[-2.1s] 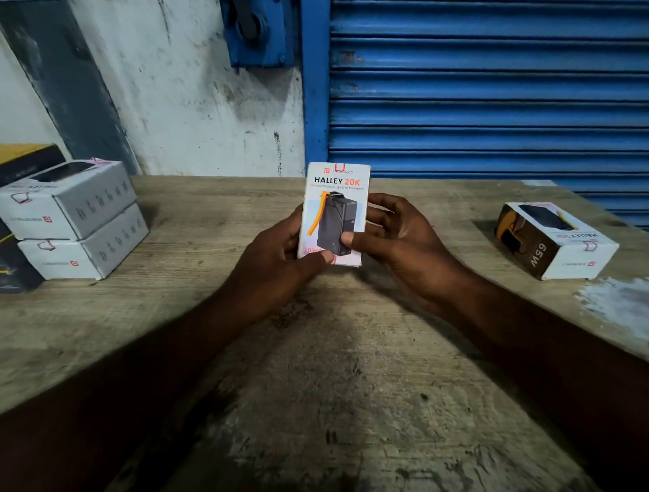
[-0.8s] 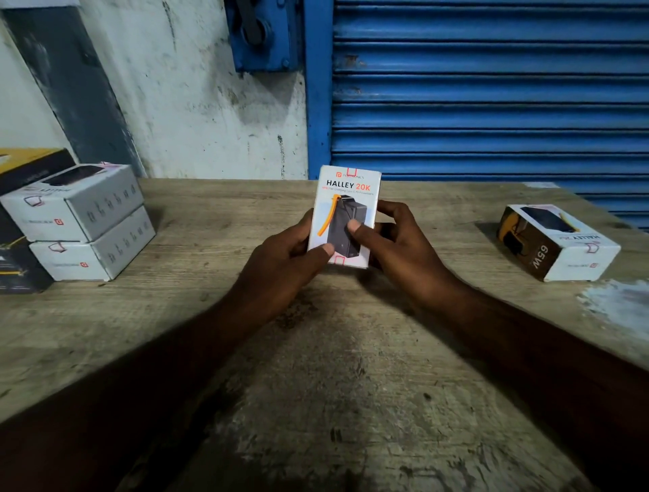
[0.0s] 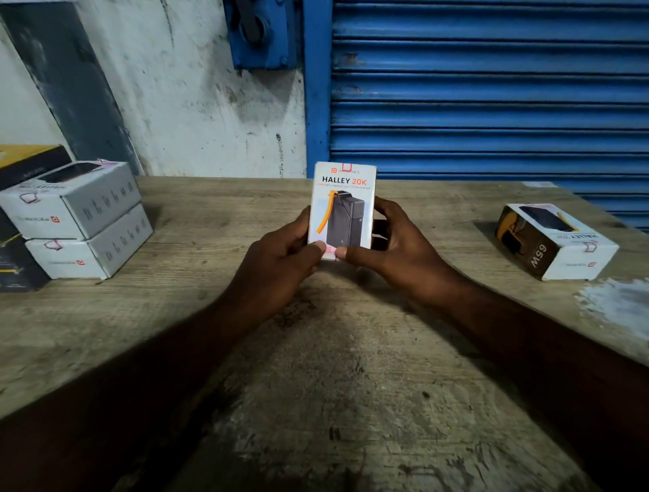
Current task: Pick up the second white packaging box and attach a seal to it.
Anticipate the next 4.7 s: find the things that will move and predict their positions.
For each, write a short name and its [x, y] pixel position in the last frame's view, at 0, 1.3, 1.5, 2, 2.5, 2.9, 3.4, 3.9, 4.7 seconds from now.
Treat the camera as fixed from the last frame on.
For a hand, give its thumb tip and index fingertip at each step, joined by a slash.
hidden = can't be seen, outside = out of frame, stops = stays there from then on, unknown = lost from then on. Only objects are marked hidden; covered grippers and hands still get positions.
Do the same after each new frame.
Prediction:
white Halley 20K box: [342, 211] [338, 216] [338, 219] [342, 221] [350, 206] [457, 195] outside outside outside
left hand: [327, 245]/[323, 203] [339, 259]/[328, 208] [332, 258]/[328, 212] [337, 261]/[331, 216] [332, 247]/[322, 208] [398, 213]/[389, 196] [610, 227]/[570, 212] outside/[643, 226] [648, 250]/[624, 240]
right hand: [340, 254]/[361, 202] [346, 240]/[338, 216] [337, 247]/[338, 218] [338, 255]/[341, 222] [345, 242]/[353, 211] [412, 230]/[424, 193] [614, 246]/[615, 213] outside [642, 257]/[641, 234]

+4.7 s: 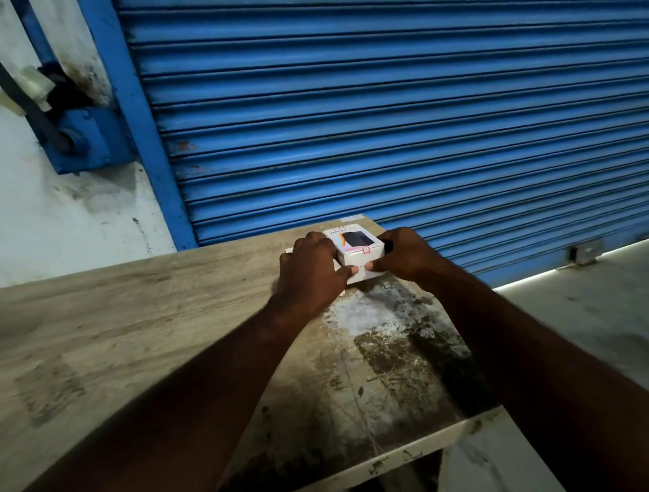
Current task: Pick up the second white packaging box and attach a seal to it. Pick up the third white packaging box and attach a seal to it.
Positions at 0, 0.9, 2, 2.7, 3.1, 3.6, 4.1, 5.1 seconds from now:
white Halley 20K box: [355, 252] [355, 259] [375, 256] stops
white Halley 20K box: outside outside outside outside outside outside outside [4, 316]
left hand: [356, 267]/[342, 263] [353, 275]/[338, 249] [37, 374]/[22, 335] outside outside outside outside outside
right hand: [367, 270]/[369, 252] [367, 279]/[369, 263] [51, 348]/[75, 321] outside outside outside outside outside

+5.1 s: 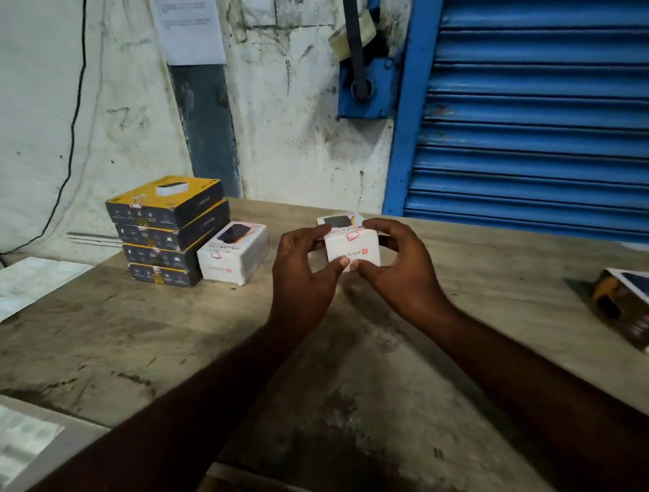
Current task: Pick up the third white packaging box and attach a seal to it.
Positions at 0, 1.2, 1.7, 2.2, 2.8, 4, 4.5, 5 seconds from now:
white Halley 20K box: [348, 241] [405, 264] [399, 257] [409, 268] [411, 277] [414, 262] stops
small red-edged seal sticker: [353, 236] [436, 250] [424, 231] [415, 227] [411, 247] [422, 260] stops
left hand: [346, 260]/[327, 226] [391, 266]/[396, 252] [395, 263]/[381, 227] [396, 267]/[386, 228] [402, 261]/[397, 231] [413, 272]/[397, 234] stops
right hand: [351, 263]/[365, 224] [419, 293]/[425, 233] [417, 269]/[435, 231] [437, 251]/[433, 234] [434, 268]/[425, 240] [423, 272]/[424, 249] [425, 267]/[424, 247] [425, 265]/[421, 253]

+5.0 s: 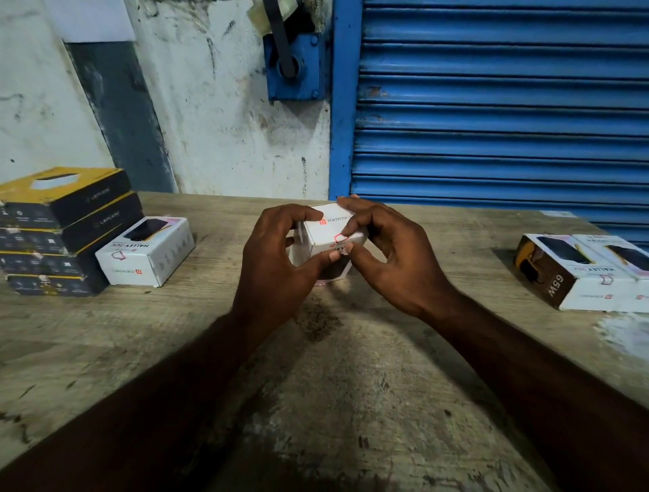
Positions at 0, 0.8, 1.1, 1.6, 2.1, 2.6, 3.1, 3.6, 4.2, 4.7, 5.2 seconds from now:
white Halley 20K box: [332, 241] [325, 233] [325, 233] [325, 233] [325, 233] [328, 237] [330, 238] [335, 252] [344, 267] stops
small red-edged seal sticker: [341, 238] [338, 236] [338, 237] [339, 238] [337, 237] [340, 239] [341, 239] [346, 229] [349, 224] [359, 210] [357, 210]
right hand: [348, 245]/[345, 232] [345, 241]/[340, 228] [343, 239]/[340, 228] [341, 240]/[338, 228] [338, 248]/[338, 229] [343, 239]/[342, 231] [345, 234]/[345, 212] [346, 228]/[349, 224] [353, 222]/[354, 219] [362, 209]/[360, 210] [353, 214]/[358, 200]

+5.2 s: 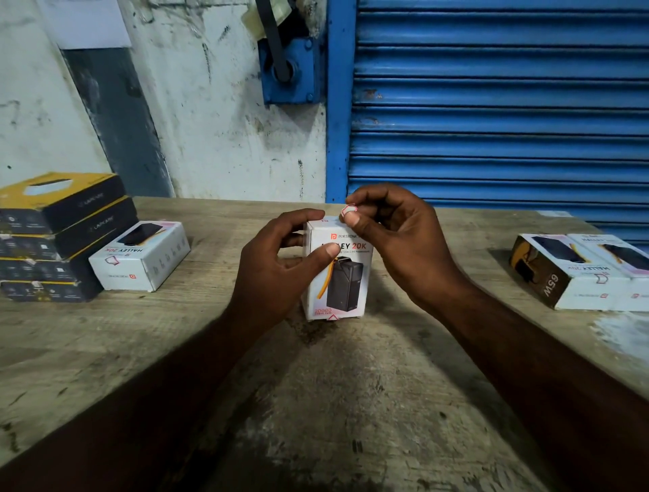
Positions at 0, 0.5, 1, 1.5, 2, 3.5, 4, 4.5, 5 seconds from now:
small red-edged seal sticker: [349, 212] [347, 215] [352, 214] [349, 214] [351, 214] [343, 227] stops
right hand: [346, 216]/[350, 202] [342, 217]/[349, 206] [352, 211]/[356, 207] [348, 215]/[350, 209] [351, 211]/[351, 208] [338, 228]/[338, 223] [338, 235]/[338, 225] stops

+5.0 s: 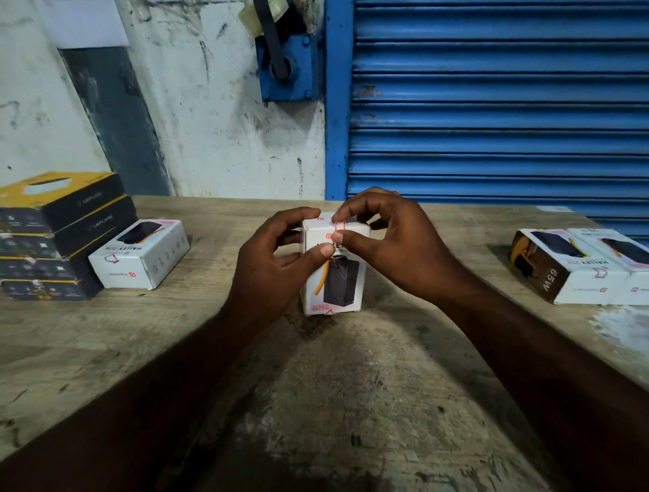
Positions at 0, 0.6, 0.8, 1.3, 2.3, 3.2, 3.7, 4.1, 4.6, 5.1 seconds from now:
white Halley 20K box: [334, 265] [335, 264] [335, 264] [335, 265] [327, 263] [332, 263] [335, 248] [332, 251] stops
small red-edged seal sticker: [339, 226] [337, 225] [337, 225] [338, 226] [325, 228] [333, 232] [343, 234] [340, 240] [342, 246] hidden
left hand: [326, 245]/[315, 211] [324, 245]/[317, 210] [323, 245]/[316, 211] [325, 246]/[316, 214] [315, 235]/[306, 204] [313, 241]/[300, 198] [318, 241]/[298, 189] [318, 243]/[297, 190] [323, 248]/[294, 187] [322, 248]/[290, 185]
right hand: [335, 232]/[335, 219] [332, 234]/[340, 199] [335, 235]/[341, 208] [335, 235]/[341, 208] [342, 245]/[342, 209] [340, 236]/[339, 210] [343, 238]/[343, 198] [342, 243]/[342, 207] [342, 248]/[343, 215] [340, 243]/[342, 212]

